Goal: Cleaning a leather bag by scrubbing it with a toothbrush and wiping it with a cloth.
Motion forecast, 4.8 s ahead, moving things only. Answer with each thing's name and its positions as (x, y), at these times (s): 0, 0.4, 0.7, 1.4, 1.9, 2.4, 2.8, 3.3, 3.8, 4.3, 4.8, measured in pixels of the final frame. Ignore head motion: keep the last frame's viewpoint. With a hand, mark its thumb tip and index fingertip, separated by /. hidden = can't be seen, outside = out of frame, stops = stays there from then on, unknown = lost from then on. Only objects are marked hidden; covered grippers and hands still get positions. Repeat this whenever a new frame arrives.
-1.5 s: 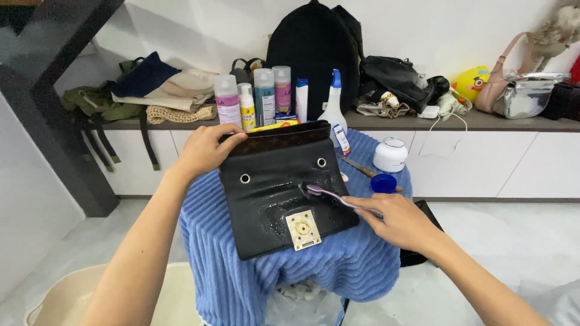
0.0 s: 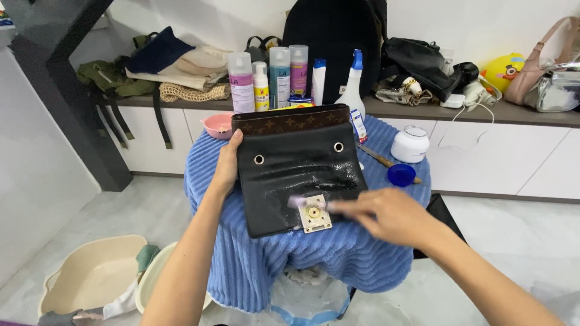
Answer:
purple toothbrush: (326, 206) (329, 207) (372, 186) (383, 204) (364, 167) (343, 168) (337, 154) (315, 164) (328, 150) (311, 162) (300, 169)
right hand: (354, 213)/(332, 209) (358, 210)/(336, 206) (391, 198)/(375, 188) (395, 213)/(386, 204) (380, 177)/(372, 171) (363, 177)/(355, 173) (357, 171)/(343, 161) (330, 184)/(316, 168) (337, 171)/(327, 152) (331, 180)/(311, 162) (320, 183)/(302, 170)

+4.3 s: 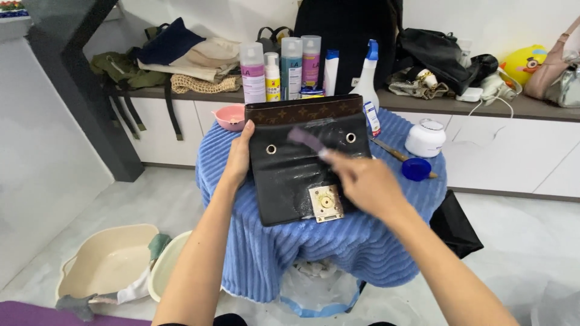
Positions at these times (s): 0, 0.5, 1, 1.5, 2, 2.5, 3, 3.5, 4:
purple toothbrush: (324, 154) (313, 161) (326, 141) (294, 147) (300, 143) (314, 146) (319, 142) (286, 147) (282, 151)
right hand: (344, 172)/(324, 154) (332, 175)/(315, 162) (343, 160)/(327, 143) (308, 165)/(295, 150) (311, 160)/(297, 147) (325, 164)/(310, 150) (331, 161)/(322, 148) (304, 164)/(291, 153) (299, 166)/(284, 157)

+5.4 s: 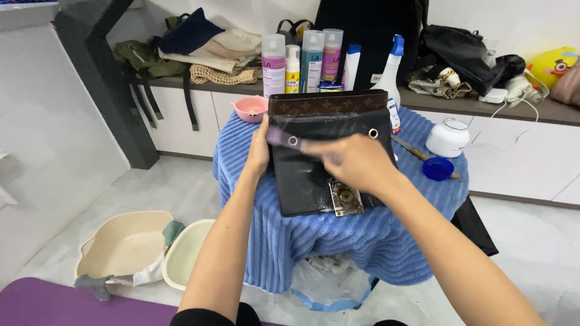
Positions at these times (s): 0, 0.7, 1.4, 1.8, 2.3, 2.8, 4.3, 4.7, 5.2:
purple toothbrush: (304, 146) (318, 141) (306, 144) (308, 151) (304, 137) (306, 130) (343, 204) (333, 201) (350, 174)
right hand: (330, 162)/(307, 151) (342, 156)/(319, 144) (328, 158)/(309, 148) (330, 160)/(312, 153) (325, 153)/(307, 144) (327, 143)/(311, 132) (360, 205)/(351, 202) (352, 204)/(342, 200) (358, 181)/(354, 177)

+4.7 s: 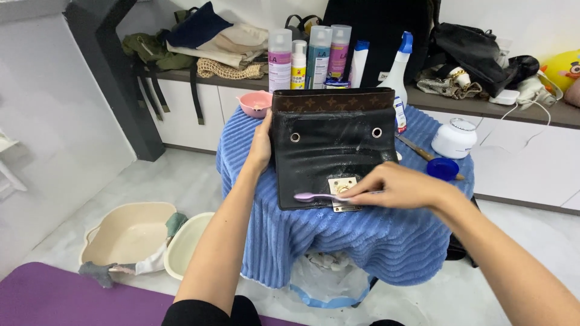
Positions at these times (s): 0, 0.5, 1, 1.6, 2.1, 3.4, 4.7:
purple toothbrush: (335, 197) (353, 171) (340, 169) (342, 140) (336, 134) (343, 149) (360, 158)
right hand: (354, 201)/(344, 197) (361, 178)/(357, 174) (351, 179)/(342, 174) (358, 148)/(346, 142) (350, 145)/(342, 142) (359, 160)/(346, 153) (374, 169)/(364, 161)

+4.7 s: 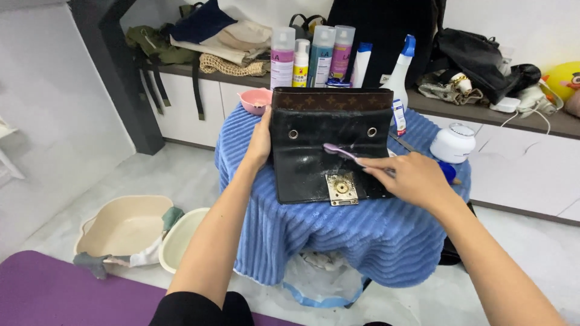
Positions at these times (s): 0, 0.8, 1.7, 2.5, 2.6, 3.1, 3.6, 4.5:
purple toothbrush: (357, 160) (352, 166) (323, 138) (316, 130) (314, 123) (309, 119) (301, 145) (302, 137)
right hand: (370, 172)/(361, 163) (362, 178)/(352, 168) (336, 151)/(325, 143) (329, 142)/(318, 134) (327, 139)/(315, 129) (323, 131)/(312, 122) (316, 154)/(304, 148) (318, 149)/(300, 140)

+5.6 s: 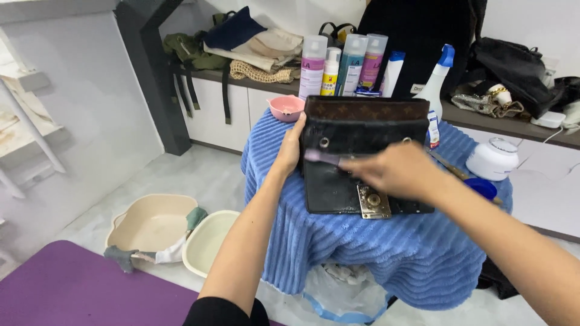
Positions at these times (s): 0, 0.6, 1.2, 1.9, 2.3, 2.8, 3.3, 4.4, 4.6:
purple toothbrush: (342, 162) (345, 173) (354, 184) (378, 178) (368, 192) (338, 171) (347, 164) (350, 178) (343, 199)
right hand: (359, 172)/(348, 167) (362, 183)/(351, 176) (372, 187)/(362, 182) (392, 187)/(385, 184) (384, 204)/(371, 197) (354, 178)/(343, 171) (362, 172)/(353, 164) (363, 189)/(354, 181) (358, 209)/(347, 200)

